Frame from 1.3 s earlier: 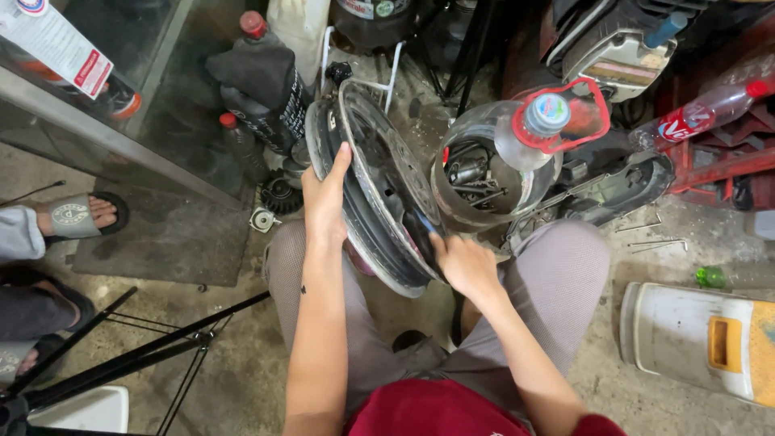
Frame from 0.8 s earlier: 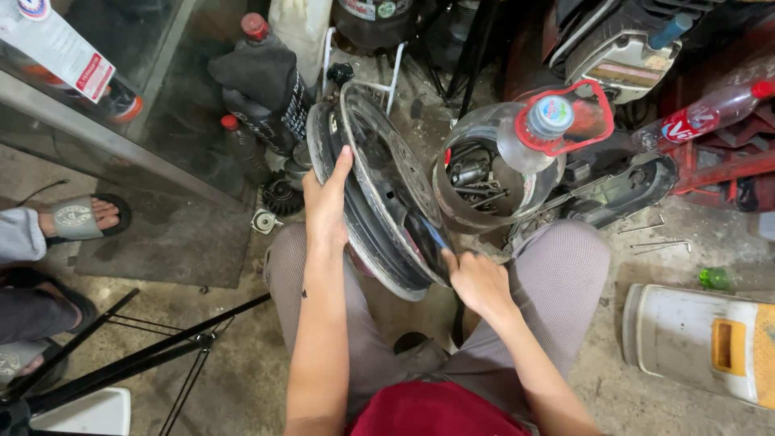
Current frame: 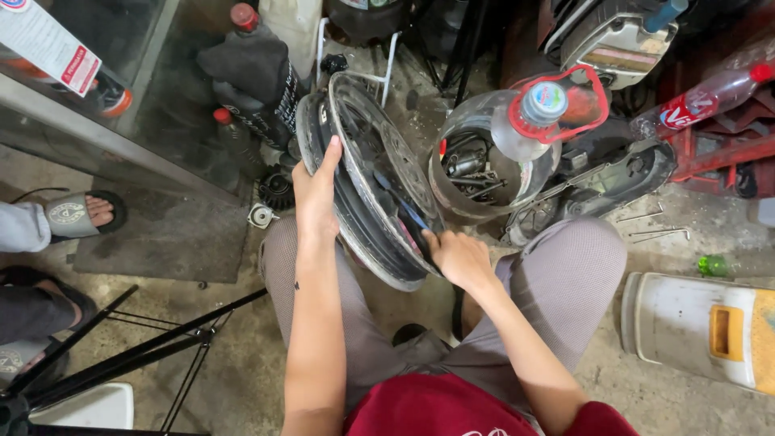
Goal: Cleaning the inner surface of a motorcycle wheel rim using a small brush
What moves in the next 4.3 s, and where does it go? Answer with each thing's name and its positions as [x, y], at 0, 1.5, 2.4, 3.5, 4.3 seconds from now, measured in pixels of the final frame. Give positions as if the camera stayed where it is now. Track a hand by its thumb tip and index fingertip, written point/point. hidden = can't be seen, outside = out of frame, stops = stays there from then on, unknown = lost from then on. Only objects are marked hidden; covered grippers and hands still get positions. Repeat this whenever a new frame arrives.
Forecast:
right hand: [423, 232]/[438, 254] [421, 221]/[436, 243] [433, 230]/[414, 204] [410, 213]/[402, 204] [372, 142]/[384, 150]

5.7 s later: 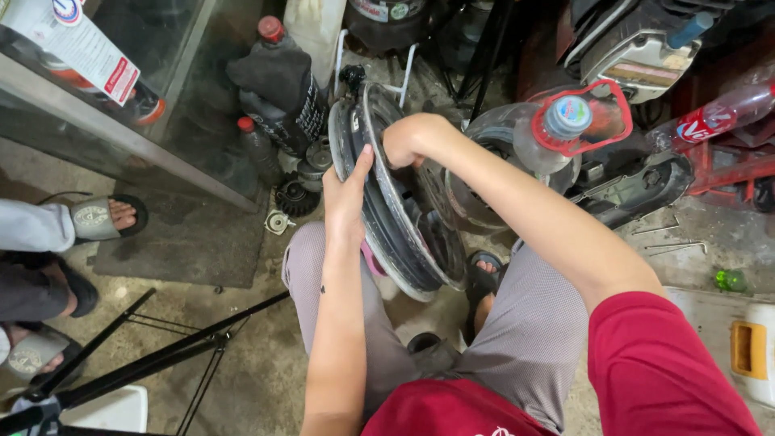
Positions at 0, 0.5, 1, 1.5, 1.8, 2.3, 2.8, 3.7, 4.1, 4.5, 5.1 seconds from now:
small blue-handled brush: hidden hidden hidden hidden hidden [411, 199] [442, 220] [419, 203] [414, 185] hidden hidden
left hand: [378, 135]/[358, 146] [372, 140]/[359, 151] [373, 140]/[366, 152] [372, 138]/[357, 151] [378, 137]/[355, 153] [375, 139]/[352, 155] [373, 140]/[354, 154] [365, 145]/[347, 159] [373, 139]/[361, 149] [367, 143]/[356, 155] [369, 141]/[360, 149]
right hand: [401, 153]/[408, 161] [408, 163]/[406, 166] [402, 177]/[405, 180] [406, 176]/[410, 180] [416, 193]/[421, 199] [427, 212]/[426, 213] [461, 244]/[447, 225] [443, 236]/[429, 215] [433, 213]/[423, 197] [408, 176]/[413, 184] [390, 159]/[396, 163]

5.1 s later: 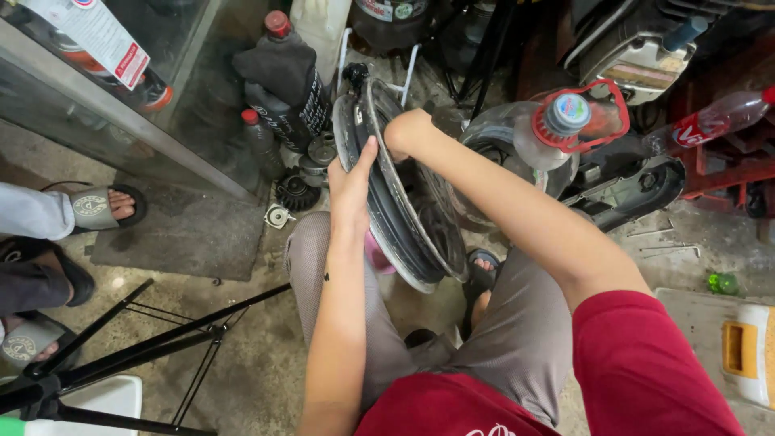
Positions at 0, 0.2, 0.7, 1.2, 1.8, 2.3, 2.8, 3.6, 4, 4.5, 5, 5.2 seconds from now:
small blue-handled brush: hidden hidden hidden [441, 215] [445, 214] [459, 232] [465, 239] [427, 194] [440, 199] [417, 172] [431, 149] [415, 168]
left hand: [376, 128]/[366, 137] [379, 128]/[368, 137] [384, 120]/[361, 132] [373, 133]/[359, 142] [375, 131]/[364, 143] [373, 133]/[353, 149] [374, 133]/[346, 153] [372, 135]/[346, 154] [375, 132]/[350, 151] [368, 135]/[341, 156] [373, 130]/[348, 150] [377, 125]/[353, 144]
right hand: [394, 151]/[400, 154] [397, 146]/[403, 150] [421, 182]/[425, 191] [470, 262]/[451, 222] [460, 248]/[450, 225] [474, 259]/[463, 245] [484, 256]/[472, 244] [444, 233]/[434, 211] [457, 230]/[448, 223] [429, 208]/[425, 199] [449, 168]/[455, 182] [432, 187]/[434, 197]

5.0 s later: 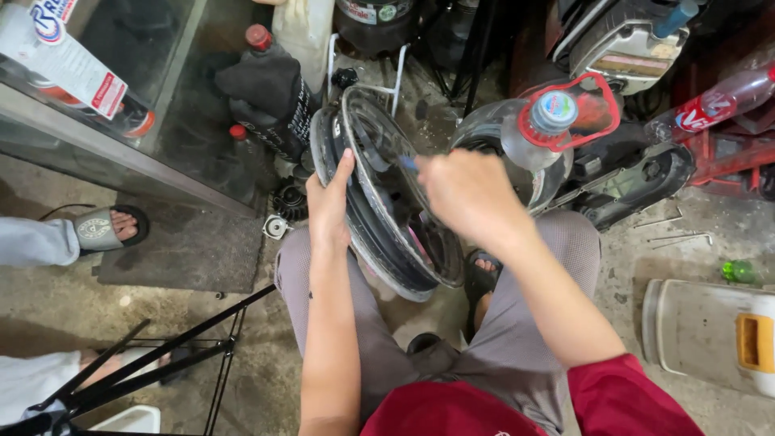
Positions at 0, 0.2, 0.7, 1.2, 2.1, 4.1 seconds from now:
dirty black motorcycle wheel rim: [384, 194] [378, 195] [384, 201] [383, 200] [382, 198] [414, 188]
small blue-handled brush: [409, 163] [397, 182] hidden hidden [471, 73] [423, 133]
left hand: [350, 148]/[330, 167] [353, 143]/[334, 161] [356, 146]/[345, 159] [355, 146]/[346, 158] [341, 140]/[338, 134] unknown
right hand: [429, 182]/[437, 195] [416, 200]/[419, 209] [397, 151]/[400, 155] [386, 164]/[405, 157] [504, 113]/[497, 129] [410, 202]/[416, 180]

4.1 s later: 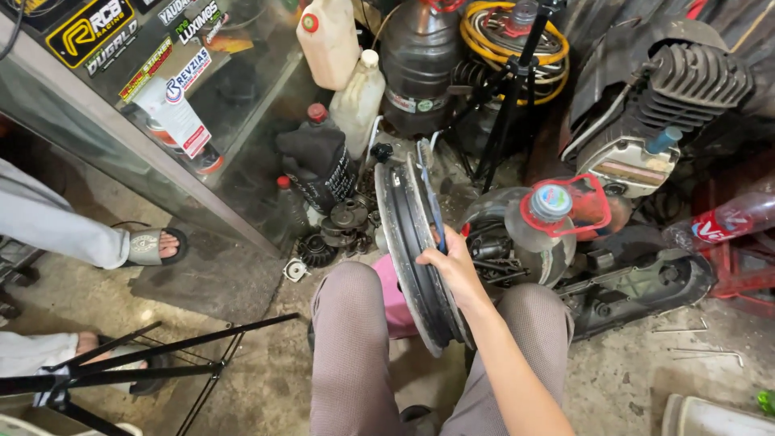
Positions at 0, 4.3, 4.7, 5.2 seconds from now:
small blue-handled brush: [434, 203] [452, 204] [447, 201] [446, 201]
right hand: [414, 260]/[422, 242] [433, 262]/[443, 248] stops

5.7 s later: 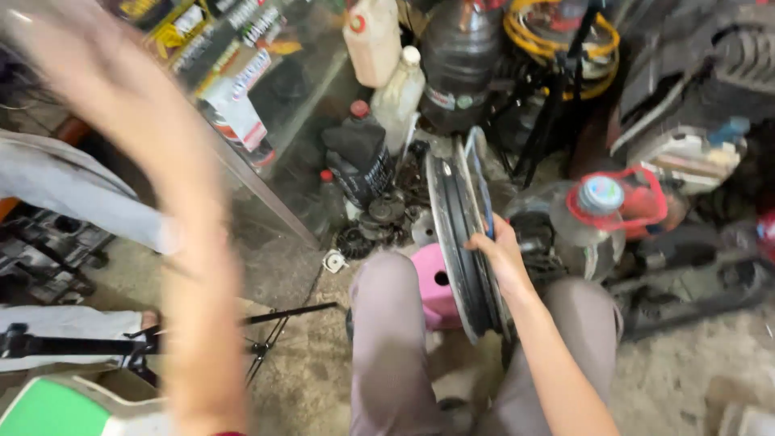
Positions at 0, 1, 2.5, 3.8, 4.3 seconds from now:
dirty black motorcycle wheel rim: [465, 236] [445, 233] [435, 234] [439, 228] [440, 228]
small blue-handled brush: [483, 189] [474, 260] [459, 244] [472, 279] [471, 274]
right hand: [466, 245]/[474, 234] [492, 308]/[480, 277] [468, 285]/[466, 258] [480, 294]/[483, 305] [480, 283]/[476, 297]

